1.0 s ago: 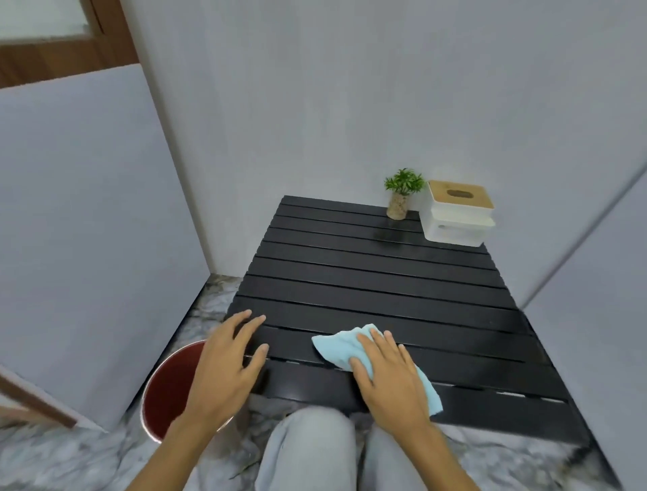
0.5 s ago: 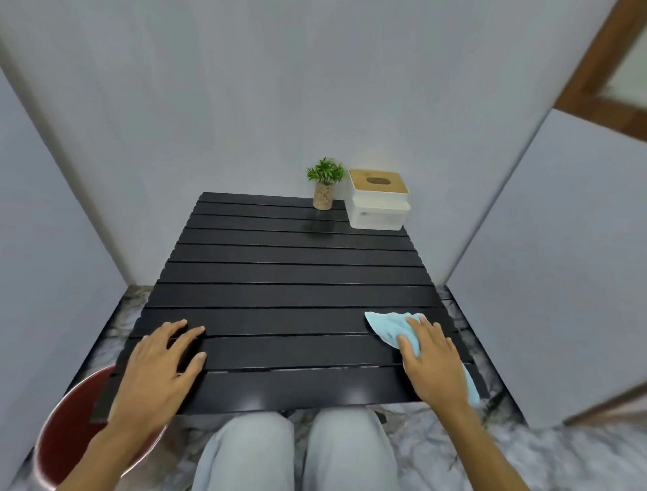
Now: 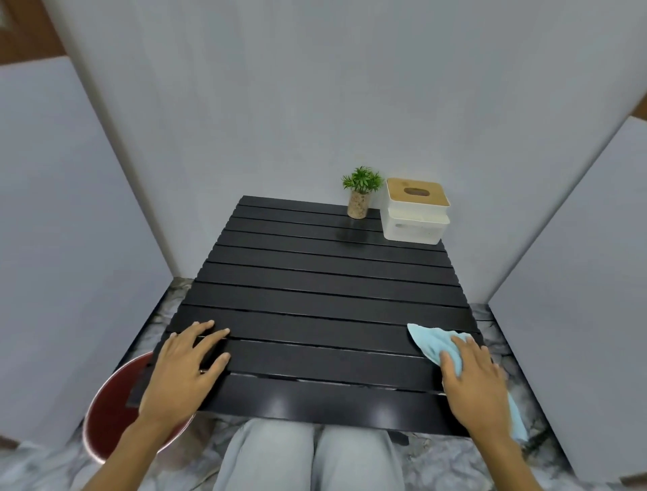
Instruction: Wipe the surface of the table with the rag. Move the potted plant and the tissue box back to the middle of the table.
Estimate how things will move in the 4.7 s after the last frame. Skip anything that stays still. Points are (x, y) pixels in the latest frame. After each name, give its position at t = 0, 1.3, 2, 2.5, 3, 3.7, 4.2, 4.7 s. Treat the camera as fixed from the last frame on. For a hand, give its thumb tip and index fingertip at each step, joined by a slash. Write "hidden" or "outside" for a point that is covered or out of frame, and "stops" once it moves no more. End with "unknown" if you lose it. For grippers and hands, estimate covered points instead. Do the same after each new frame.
light blue rag: (463, 370) (466, 371) (465, 356) stops
small green potted plant: (360, 192) (360, 192) (360, 192) (360, 192) (361, 190) (334, 198) (301, 217) (306, 221)
left hand: (223, 352)/(226, 332) (215, 353)/(219, 334) (297, 273)/(297, 254) (357, 216)/(346, 201) (371, 201)/(352, 188) (345, 203)/(324, 192) (314, 226)/(292, 213) (318, 231)/(295, 216)
right hand: (447, 356)/(451, 342) (447, 356)/(450, 342) (399, 291)/(401, 280) (386, 264)/(388, 250) (377, 273)/(379, 260) (373, 272)/(372, 263) (366, 285)/(367, 283) (362, 280)/(364, 264)

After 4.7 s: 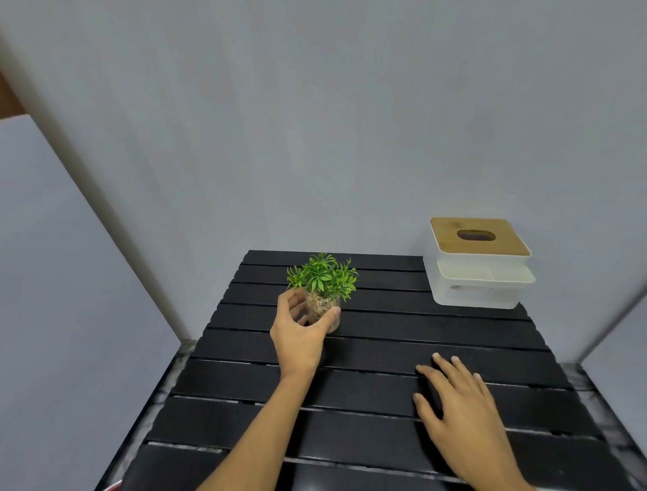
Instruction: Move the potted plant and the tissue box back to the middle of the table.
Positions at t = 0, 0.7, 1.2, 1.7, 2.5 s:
white tissue box with wooden lid: (477, 262) (477, 262) (479, 264) (471, 266) (421, 289)
left hand: (340, 310)/(307, 289) (409, 355)/(389, 324) (466, 284)/(438, 242) (460, 281)/(441, 245) (404, 311)/(386, 269)
right hand: (413, 390)/(413, 358) (472, 361)/(476, 333) (507, 285)/(527, 252) (496, 282)/(523, 250) (445, 315)/(471, 273)

